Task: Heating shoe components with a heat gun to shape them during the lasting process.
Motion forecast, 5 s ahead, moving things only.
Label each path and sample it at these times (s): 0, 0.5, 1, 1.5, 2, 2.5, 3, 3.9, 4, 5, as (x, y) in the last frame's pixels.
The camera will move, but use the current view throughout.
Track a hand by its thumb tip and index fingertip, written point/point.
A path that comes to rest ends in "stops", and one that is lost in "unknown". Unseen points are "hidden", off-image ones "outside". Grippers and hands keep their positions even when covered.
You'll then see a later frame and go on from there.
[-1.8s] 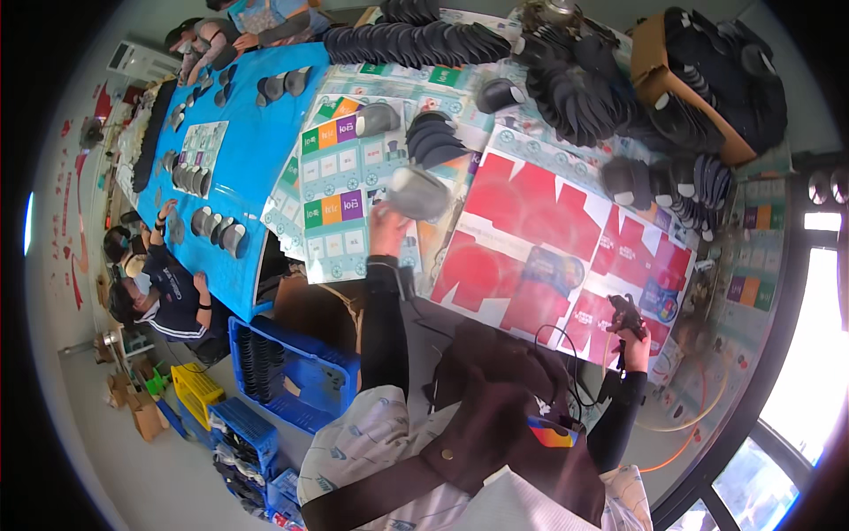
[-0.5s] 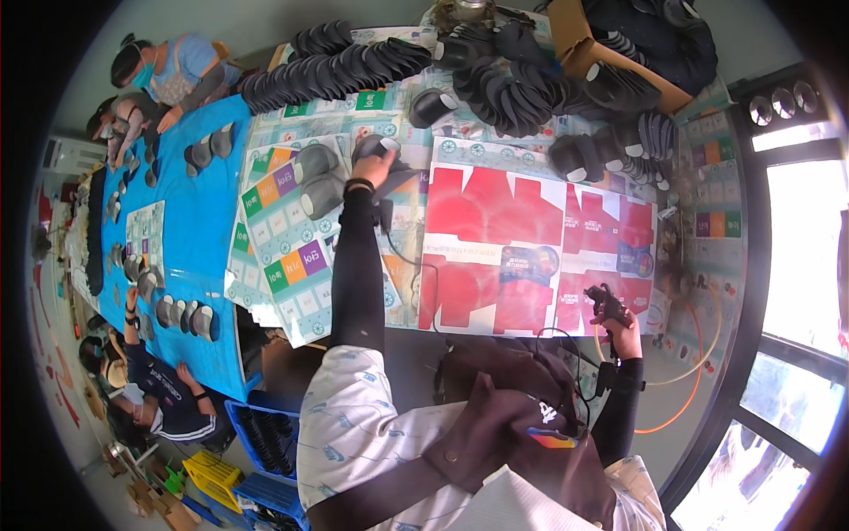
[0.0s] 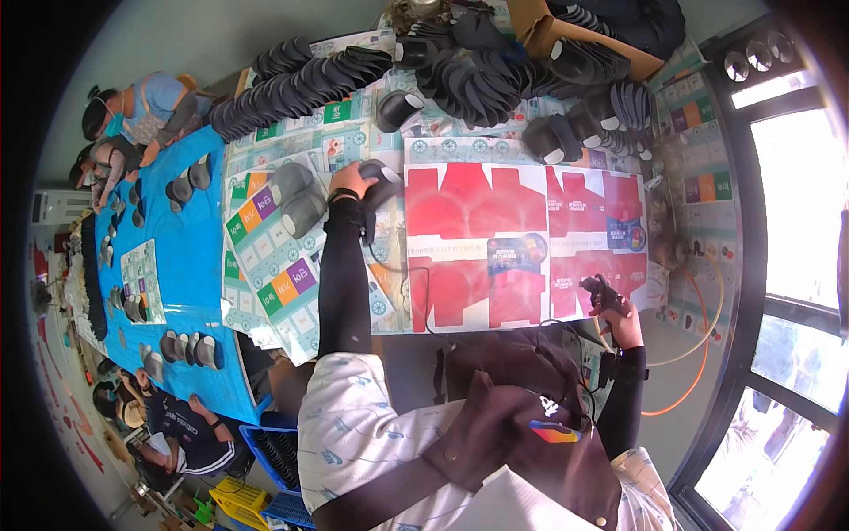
black spray gun with hoses: (604, 295) (597, 290) (597, 279) (612, 277) (596, 261) (591, 247) (594, 254) (596, 265) (591, 269) (592, 274)
black shoe piece with white patch: hidden (427, 219) (473, 258) (564, 266) (563, 251) stops
small stack of black shoe pieces: (377, 183) (380, 196) (366, 199) stops
left hand: (372, 178)/(356, 165) (410, 203)/(409, 188) (444, 246)/(432, 243) (540, 255)/(531, 249) (537, 240)/(528, 237) (538, 245)/(529, 238) (540, 244)/(534, 240) (533, 245)/(529, 239) (533, 245)/(529, 240) (543, 244)/(532, 239)
right hand: (603, 308)/(598, 297) (596, 303)/(593, 288) (597, 291)/(592, 279) (612, 291)/(612, 275) (598, 269)/(594, 259) (594, 255)/(593, 250) (598, 260)/(599, 257) (595, 271)/(591, 262) (593, 273)/(590, 264) (598, 281)/(594, 278)

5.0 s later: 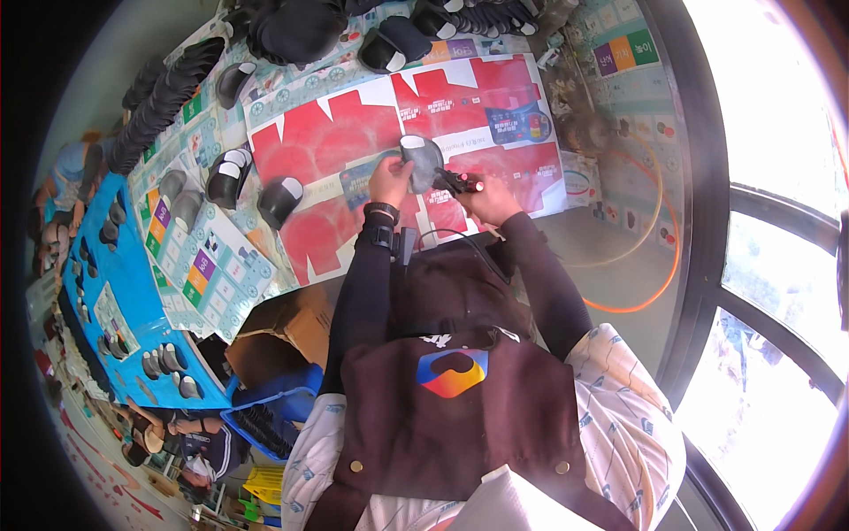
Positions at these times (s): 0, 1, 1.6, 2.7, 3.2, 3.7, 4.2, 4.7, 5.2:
black spray gun with hoses: (458, 182) (437, 151) (436, 151) (517, 157) (459, 168) (479, 197) (492, 193) (538, 167) (512, 147)
black shoe piece with white patch: (421, 163) (411, 164) (411, 164) (377, 174) (200, 263) (207, 226) stops
black shoe piece with white patch: (280, 202) (280, 202) (280, 202) (280, 202) (280, 202) (280, 202) (347, 200) (467, 147) (473, 148)
left hand: (410, 160)/(401, 158) (361, 171)/(357, 167) (356, 171)/(352, 167) (362, 178)/(355, 182) (209, 273)/(202, 269) (250, 216)/(239, 212) (340, 194)/(331, 190) (451, 148)/(442, 141) (450, 149)/(439, 145)
right hand: (464, 189)/(464, 186) (438, 161)/(439, 157) (440, 163)/(441, 161) (513, 170)/(503, 161) (467, 180)/(456, 173) (470, 208)/(462, 199) (492, 209)/(490, 197) (542, 182)/(540, 171) (514, 151)/(513, 145)

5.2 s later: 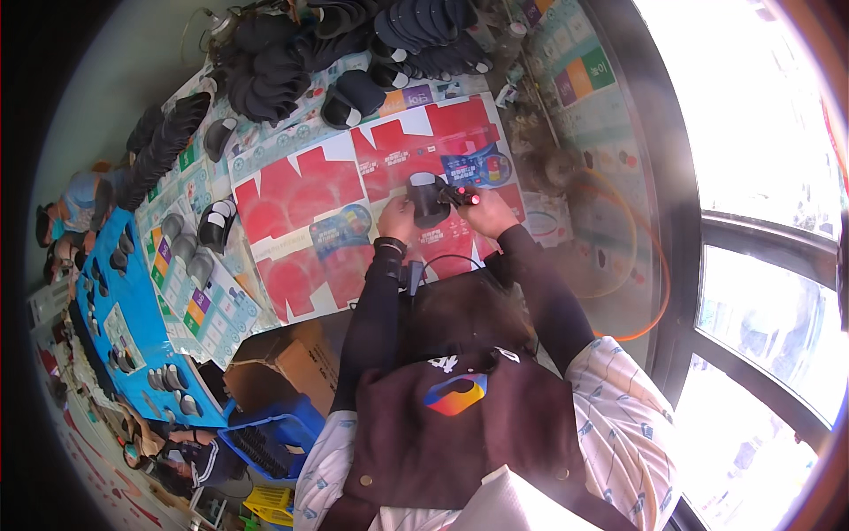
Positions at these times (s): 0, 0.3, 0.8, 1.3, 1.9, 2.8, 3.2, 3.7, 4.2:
black spray gun with hoses: (459, 196) (464, 191) (468, 208) (466, 198) (463, 218) (459, 201) (446, 192) (446, 187) (455, 201)
left hand: (411, 198)/(402, 193) (416, 198)/(410, 193) (417, 197)/(414, 192) (411, 198)/(409, 194) (410, 199)/(408, 193) (407, 195)/(398, 191) (388, 198)/(385, 194) (368, 204)/(368, 198) (373, 200)/(373, 197)
right hand: (459, 202)/(461, 194) (465, 200)/(467, 192) (472, 212)/(475, 207) (467, 208)/(470, 200) (464, 226)/(466, 219) (459, 212)/(457, 214) (449, 202)/(452, 199) (447, 199)/(450, 201) (456, 209)/(457, 204)

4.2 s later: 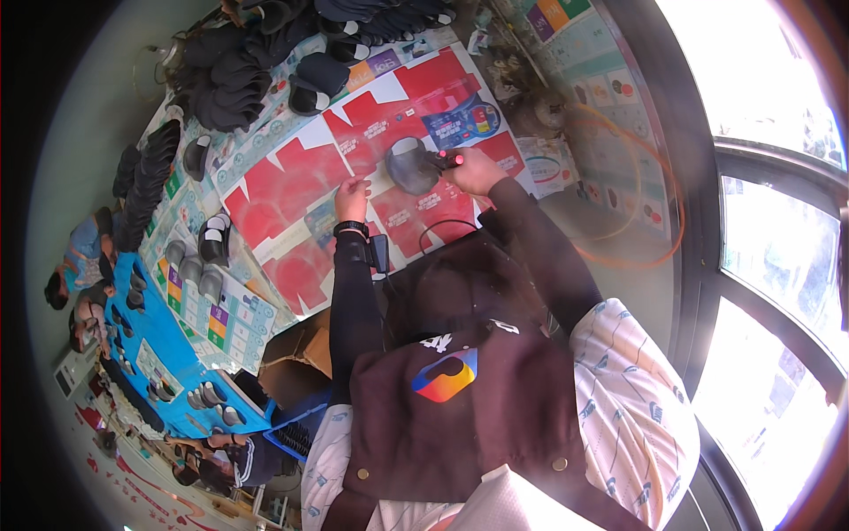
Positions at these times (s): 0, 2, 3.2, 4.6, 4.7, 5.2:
black spray gun with hoses: (443, 161) (436, 187) (349, 228) (307, 220) (316, 225) (314, 240)
black shoe piece with white patch: (413, 166) (238, 296) (231, 304) stops
black shoe piece with white patch: hidden hidden (274, 261) (298, 236) stops
left hand: (362, 177)/(362, 173) (244, 291)/(239, 296) (284, 251)/(275, 247) (306, 225)/(305, 218) stops
right hand: (445, 169)/(446, 163) (445, 202)/(435, 191) (358, 242)/(359, 223) (312, 226)/(315, 217) (320, 231)/(324, 224) (315, 246)/(320, 237)

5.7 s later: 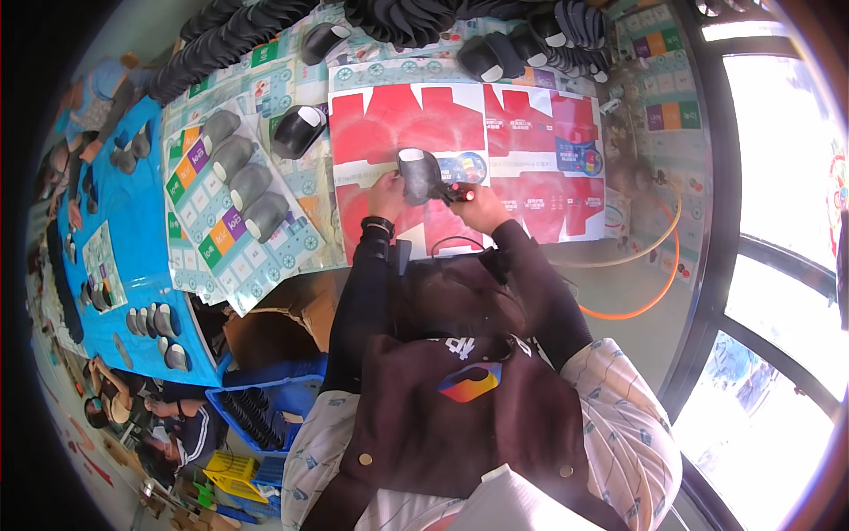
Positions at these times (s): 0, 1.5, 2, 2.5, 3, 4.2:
black spray gun with hoses: (455, 194) (446, 158) (441, 169) (439, 186) (492, 174) (494, 170)
black shoe piece with white patch: (419, 175) (419, 175) (419, 175) (419, 175) (418, 174) (284, 246)
left hand: (401, 174)/(400, 169) (353, 191)/(353, 186) (348, 191)/(351, 185) (359, 179)/(361, 180) (397, 172)/(389, 179) (303, 259)/(296, 254)
right hand: (453, 200)/(452, 195) (451, 170)/(454, 178) (452, 182)/(453, 190) (448, 194)/(447, 192) (492, 190)/(492, 175) (495, 183)/(490, 176)

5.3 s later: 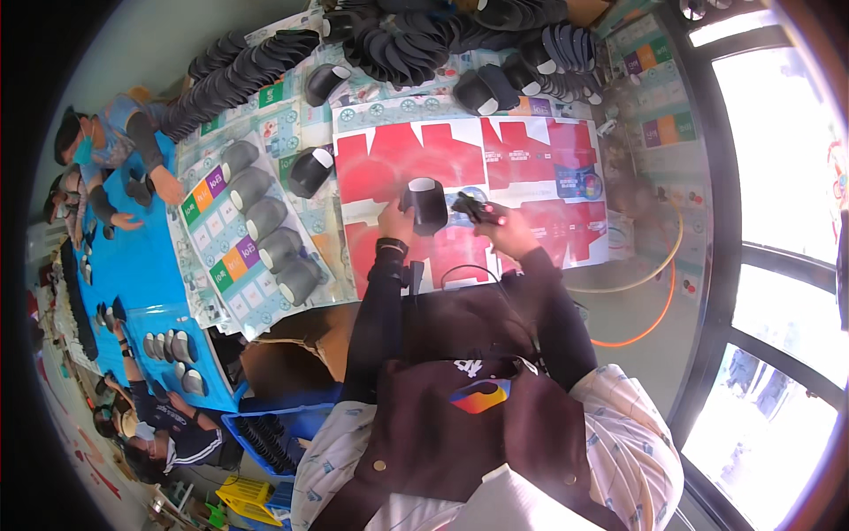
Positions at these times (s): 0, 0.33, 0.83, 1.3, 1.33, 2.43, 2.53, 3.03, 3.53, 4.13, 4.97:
black spray gun with hoses: (475, 210) (455, 198) (461, 200) (467, 212) (466, 210) (467, 203) (470, 201) (467, 208) (455, 193) (459, 198) (508, 205)
left hand: (412, 203)/(401, 198) (415, 204)/(408, 199) (419, 204)/(411, 195) (420, 205)/(413, 195) (420, 205)/(413, 195) (416, 205)/(410, 197) (420, 204)/(412, 197) (417, 204)/(405, 199) (380, 214)/(373, 208) (375, 222)/(374, 216) (414, 200)/(408, 199)
right hand: (480, 226)/(480, 210) (458, 206)/(460, 200) (465, 205)/(467, 200) (470, 217)/(473, 213) (470, 214)/(472, 210) (473, 211)/(474, 207) (476, 208)/(479, 205) (466, 221)/(464, 221) (459, 201)/(459, 205) (461, 208)/(462, 212) (510, 218)/(508, 209)

